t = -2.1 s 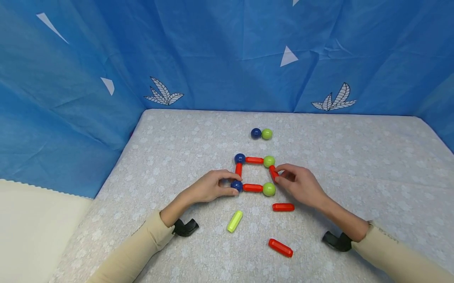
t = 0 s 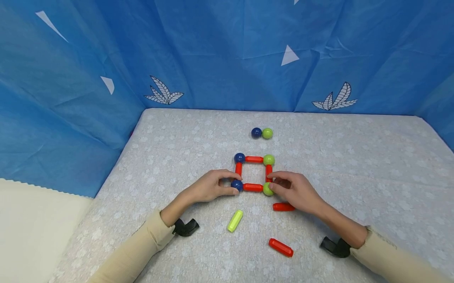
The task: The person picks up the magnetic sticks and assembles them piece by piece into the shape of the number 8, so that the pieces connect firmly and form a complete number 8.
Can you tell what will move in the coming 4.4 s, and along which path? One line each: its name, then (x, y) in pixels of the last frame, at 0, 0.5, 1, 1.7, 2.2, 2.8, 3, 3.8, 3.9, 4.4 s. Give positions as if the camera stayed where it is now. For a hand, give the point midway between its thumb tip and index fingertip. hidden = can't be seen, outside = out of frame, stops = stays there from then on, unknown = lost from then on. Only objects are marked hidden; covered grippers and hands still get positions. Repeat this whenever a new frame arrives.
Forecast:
lime green magnetic stick: (235, 221) (235, 221) (235, 221) (235, 221) (234, 221) (231, 214) (231, 206) (233, 201) stops
left hand: (240, 188) (240, 189) (240, 188) (240, 215) (240, 222) (235, 211) (233, 204) (232, 197) stops

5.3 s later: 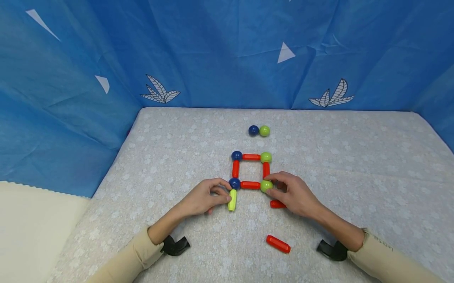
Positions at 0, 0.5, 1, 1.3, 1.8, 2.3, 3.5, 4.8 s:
dark blue magnetic ball: (253, 130) (253, 130) (253, 130) (253, 132) (253, 132) (250, 134) (226, 217) (228, 218)
left hand: (231, 195) (237, 146) (256, 128) (256, 131) (255, 131) (252, 133) (228, 219) (231, 222)

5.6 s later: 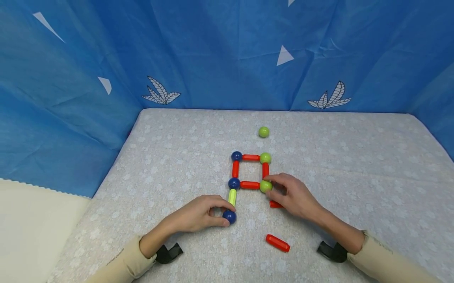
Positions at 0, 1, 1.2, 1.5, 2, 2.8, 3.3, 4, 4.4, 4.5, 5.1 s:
red magnetic stick: (278, 243) (278, 243) (278, 243) (278, 242) (268, 228) (248, 220) stops
right hand: (266, 189) (272, 244) (271, 245) (273, 245) (262, 232) (242, 225) (242, 225) (251, 177) (263, 133) stops

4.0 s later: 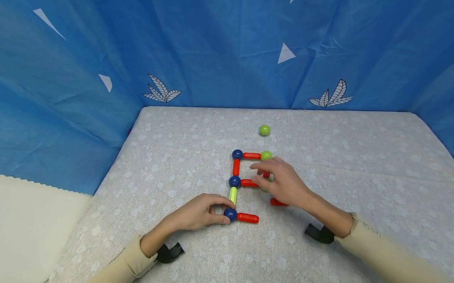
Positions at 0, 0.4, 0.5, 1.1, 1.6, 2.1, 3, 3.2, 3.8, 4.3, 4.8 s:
lime green magnetic ball: (265, 130) (265, 130) (265, 130) (264, 130) (264, 130) (263, 133) (270, 202) (269, 211) (266, 220) stops
right hand: (252, 175) (264, 131) (266, 128) (265, 128) (265, 128) (264, 133) (270, 204) (269, 214) (266, 226) (265, 227) (271, 214)

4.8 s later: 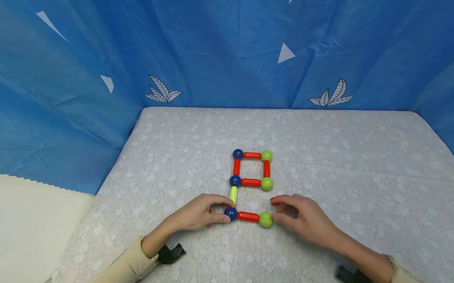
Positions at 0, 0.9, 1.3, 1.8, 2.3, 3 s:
red magnetic stick: (281, 202) (282, 207) (282, 207) (281, 204) (273, 201) (268, 202)
right hand: (271, 213) (279, 209) (279, 209) (278, 211) (270, 209) (265, 207)

